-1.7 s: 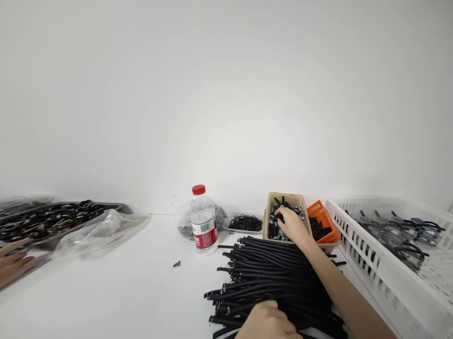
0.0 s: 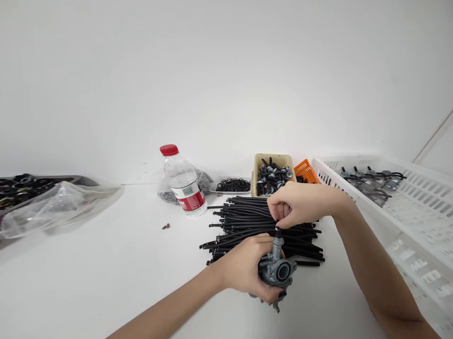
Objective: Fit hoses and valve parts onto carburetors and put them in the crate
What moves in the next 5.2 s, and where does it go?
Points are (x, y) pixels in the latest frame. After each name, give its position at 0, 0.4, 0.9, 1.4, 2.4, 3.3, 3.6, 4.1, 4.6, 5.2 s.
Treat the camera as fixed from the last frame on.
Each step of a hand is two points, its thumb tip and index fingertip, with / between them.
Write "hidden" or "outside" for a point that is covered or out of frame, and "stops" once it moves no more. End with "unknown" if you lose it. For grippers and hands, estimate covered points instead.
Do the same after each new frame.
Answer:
right hand: (285, 222)/(284, 223) (282, 225)/(283, 226) (286, 218)/(285, 221) (281, 223)/(283, 226) (281, 217)/(283, 222) (275, 222)/(281, 225) (271, 223)/(278, 222) (267, 221)/(278, 219) (275, 217)/(283, 219) (291, 227)/(285, 224)

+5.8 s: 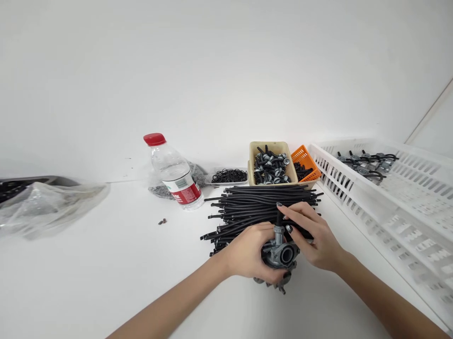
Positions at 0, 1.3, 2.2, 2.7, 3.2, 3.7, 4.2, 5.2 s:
right hand: (296, 225)/(278, 207) (302, 215)/(291, 210) (286, 228)/(267, 211) (289, 210)/(282, 202) (292, 222)/(281, 200) (291, 225)/(280, 203) (291, 225)/(281, 199) (283, 237)/(281, 208)

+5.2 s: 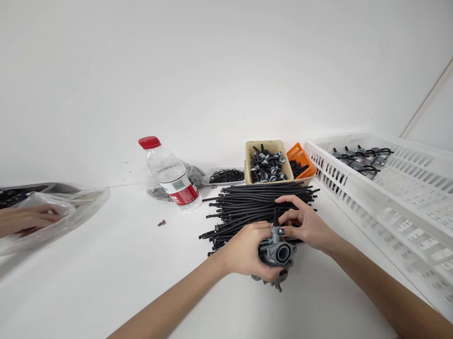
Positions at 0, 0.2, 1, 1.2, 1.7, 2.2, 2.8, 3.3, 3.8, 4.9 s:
grey metal carburetor: (277, 254) (277, 255) (279, 258) (278, 258) (278, 256) (277, 247) (287, 270) (287, 282) hidden (262, 234)
metal valve cap with black elbow: (276, 220) (276, 221) (280, 225) (280, 225) (279, 223) (286, 228) (296, 231) (303, 242) hidden (252, 201)
black rubber hose: hidden hidden hidden hidden hidden hidden hidden (273, 230) (324, 194) (315, 197)
left hand: (280, 273)/(282, 252) (280, 273)/(280, 253) (281, 280)/(284, 252) (280, 278)/(284, 251) (280, 275)/(282, 250) (287, 278)/(284, 222) (271, 242)/(293, 239) (285, 247)/(304, 249) unknown
right hand: (278, 232)/(276, 205) (279, 234)/(278, 207) (278, 220)/(279, 226) (278, 220)/(279, 225) (275, 232)/(271, 222) (281, 235)/(282, 231) (308, 227)/(285, 216) (277, 222)/(272, 225) (336, 183)/(334, 165) (304, 195)/(302, 211)

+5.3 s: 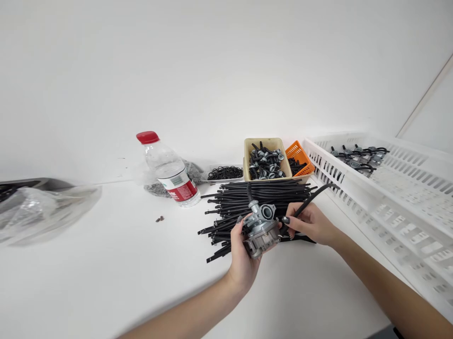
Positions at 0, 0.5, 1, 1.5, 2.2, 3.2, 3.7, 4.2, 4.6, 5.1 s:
black rubber hose: (306, 202) (311, 202) (329, 203) (347, 234) (358, 256) (352, 268) (345, 283) (323, 209) (293, 201) (284, 207)
right hand: (280, 220)/(288, 229) (281, 222)/(294, 235) (282, 231)/(299, 241) (282, 240)/(299, 240) (280, 239)/(297, 241) (277, 238)/(292, 244) (275, 239)/(289, 246) (278, 240)/(289, 245) (280, 231)/(287, 224) (275, 231)/(290, 216)

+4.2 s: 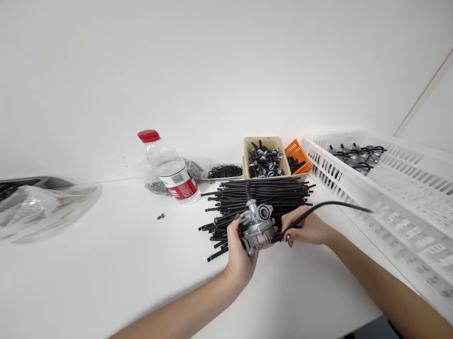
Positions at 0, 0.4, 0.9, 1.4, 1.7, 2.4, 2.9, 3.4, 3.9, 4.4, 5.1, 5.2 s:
grey metal carburetor: (258, 228) (260, 231) (262, 233) (264, 236) (265, 239) (270, 250) (255, 223) (252, 222) (250, 222) (251, 222) (254, 223) (254, 223)
metal valve cap with black elbow: (249, 195) (254, 196) (258, 196) (264, 198) (264, 200) (277, 209) (251, 195) (251, 194) (248, 194) (248, 194) (253, 195) (254, 196)
black rubber hose: (320, 205) (292, 198) (282, 204) (278, 212) (281, 246) (284, 262) (264, 240) (264, 232) (260, 220) (259, 219) (263, 224) (263, 224)
left hand: (243, 215)/(256, 214) (243, 217)/(254, 213) (250, 217)/(260, 214) (249, 217)/(269, 215) (251, 215)/(275, 222) (256, 216)/(276, 227) (251, 216)/(243, 212) (252, 214)/(240, 210) (244, 212)/(240, 209) (245, 211)/(240, 208) (252, 217)/(242, 210) (252, 217)/(243, 210)
right hand: (276, 235)/(287, 240) (279, 227)/(285, 220) (274, 227)/(288, 212) (274, 234)/(275, 205) (276, 241)/(267, 204) (291, 263)/(262, 222) (284, 206)/(282, 206) (269, 246)/(273, 243) (282, 223)/(275, 225) (274, 225)/(278, 230) (274, 226)/(267, 203) (275, 226)/(268, 202)

